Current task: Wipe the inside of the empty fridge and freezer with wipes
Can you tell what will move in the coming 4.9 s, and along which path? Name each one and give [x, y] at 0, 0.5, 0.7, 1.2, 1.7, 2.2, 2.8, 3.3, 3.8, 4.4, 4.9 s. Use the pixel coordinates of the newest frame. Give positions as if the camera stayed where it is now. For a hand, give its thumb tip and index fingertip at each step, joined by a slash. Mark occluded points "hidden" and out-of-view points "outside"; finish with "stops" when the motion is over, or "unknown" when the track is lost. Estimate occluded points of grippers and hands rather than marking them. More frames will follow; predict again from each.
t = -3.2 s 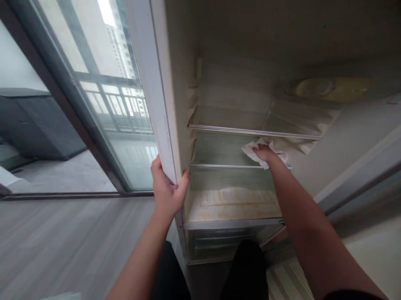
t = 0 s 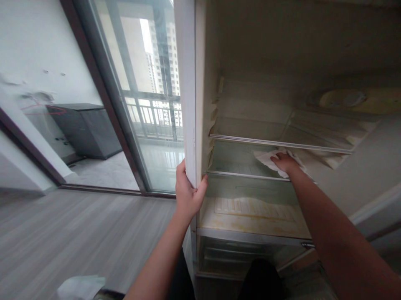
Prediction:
white cleaning wipe: [278, 162] [278, 162] [278, 162] [262, 163] [235, 166] [236, 167] [232, 167] [223, 167] [222, 158] [221, 154] [247, 157]
right hand: [271, 157]/[275, 155] [271, 157]/[275, 155] [271, 158]/[276, 155] [252, 158]/[257, 154] [225, 163]/[230, 156] [225, 163]/[230, 157] [222, 164]/[225, 157] [209, 161]/[212, 154] [211, 153]/[214, 148] [212, 147]/[212, 142] unknown

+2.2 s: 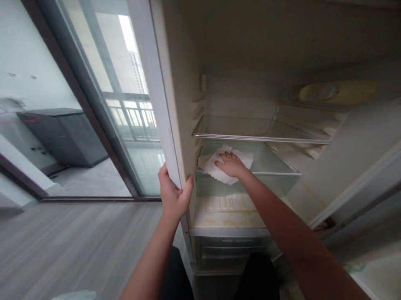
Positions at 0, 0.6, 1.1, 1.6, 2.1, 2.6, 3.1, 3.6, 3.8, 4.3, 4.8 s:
white cleaning wipe: [226, 164] [222, 165] [213, 165] [212, 157] [210, 153] [237, 154] [266, 156] [216, 165] [215, 164] [266, 163] [275, 164]
right hand: [214, 161]/[219, 155] [210, 163]/[214, 156] [198, 160]/[201, 153] [199, 152]/[203, 147] [200, 146]/[201, 142] unknown

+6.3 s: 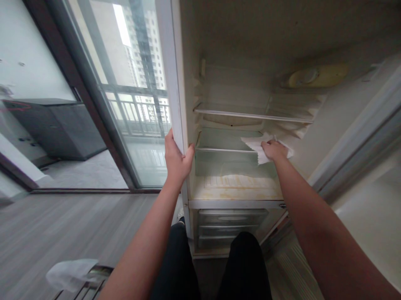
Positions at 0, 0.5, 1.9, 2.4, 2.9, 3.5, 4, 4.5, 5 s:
white cleaning wipe: [266, 148] [265, 148] [215, 148] [223, 148] [264, 151] [214, 151] [209, 152] [202, 153] [202, 35]
right hand: [263, 142]/[266, 144] [263, 142]/[266, 144] [202, 147]/[204, 145] [212, 148]/[221, 145] [258, 150]/[265, 144] [198, 165]/[200, 144] unknown

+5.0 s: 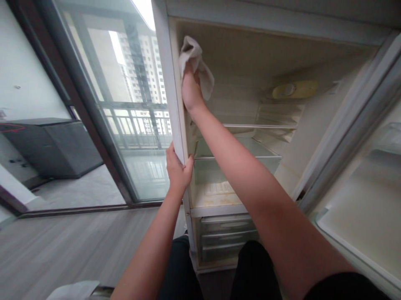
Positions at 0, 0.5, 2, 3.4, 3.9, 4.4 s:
white cleaning wipe: [195, 65] [202, 167] [214, 192] [287, 163] [308, 101] [308, 63]
right hand: [201, 81]/[184, 91] [194, 175]/[186, 171] [192, 207]/[199, 192] [302, 150]/[295, 146] [326, 91]/[323, 83] [336, 34]/[322, 14]

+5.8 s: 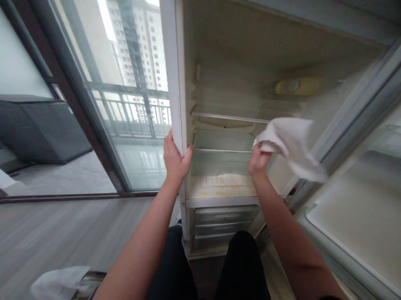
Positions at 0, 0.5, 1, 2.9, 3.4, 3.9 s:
white cleaning wipe: hidden [210, 147] [260, 146] hidden [209, 142] hidden

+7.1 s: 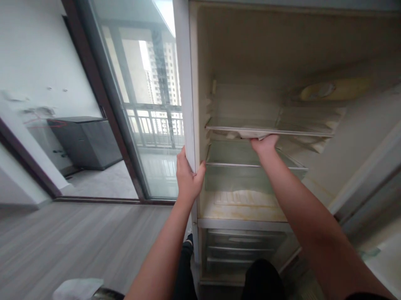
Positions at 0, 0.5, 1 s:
white cleaning wipe: [254, 134] [303, 164] hidden
right hand: [268, 129]/[266, 118] [324, 168]/[311, 157] unknown

